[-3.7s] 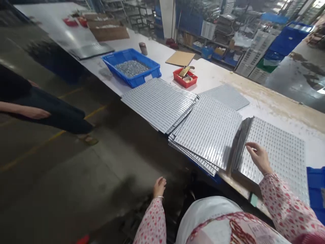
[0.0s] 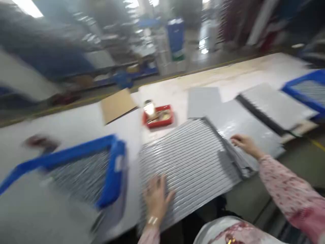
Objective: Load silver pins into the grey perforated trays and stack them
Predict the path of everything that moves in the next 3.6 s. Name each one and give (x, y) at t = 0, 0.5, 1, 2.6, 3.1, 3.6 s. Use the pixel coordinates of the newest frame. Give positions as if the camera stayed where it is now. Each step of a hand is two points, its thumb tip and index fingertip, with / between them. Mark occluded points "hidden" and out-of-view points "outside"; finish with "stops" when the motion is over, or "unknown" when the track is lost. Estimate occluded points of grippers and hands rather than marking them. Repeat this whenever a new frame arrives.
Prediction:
grey perforated tray with pins: hidden hidden (217, 115) (305, 81) (277, 99) (300, 88)
right hand: (231, 142)/(230, 142) (311, 143)/(310, 143) (308, 114)/(309, 114) outside/(316, 114) (315, 120)/(313, 125) (303, 119)/(295, 114)

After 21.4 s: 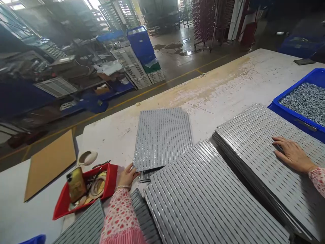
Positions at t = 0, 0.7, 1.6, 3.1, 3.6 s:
grey perforated tray with pins: (162, 138) (164, 134) hidden (175, 139) (175, 139)
grey perforated tray with pins: hidden hidden (150, 151) hidden (237, 238)
left hand: (137, 167)/(137, 163) (163, 151)/(164, 142) outside unknown
right hand: (275, 151)/(272, 145) (275, 152)/(272, 144) (282, 150)/(277, 142) unknown

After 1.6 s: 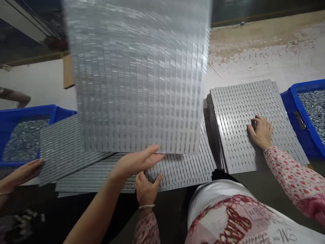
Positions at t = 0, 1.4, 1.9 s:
grey perforated tray with pins: (140, 75) hidden (177, 150)

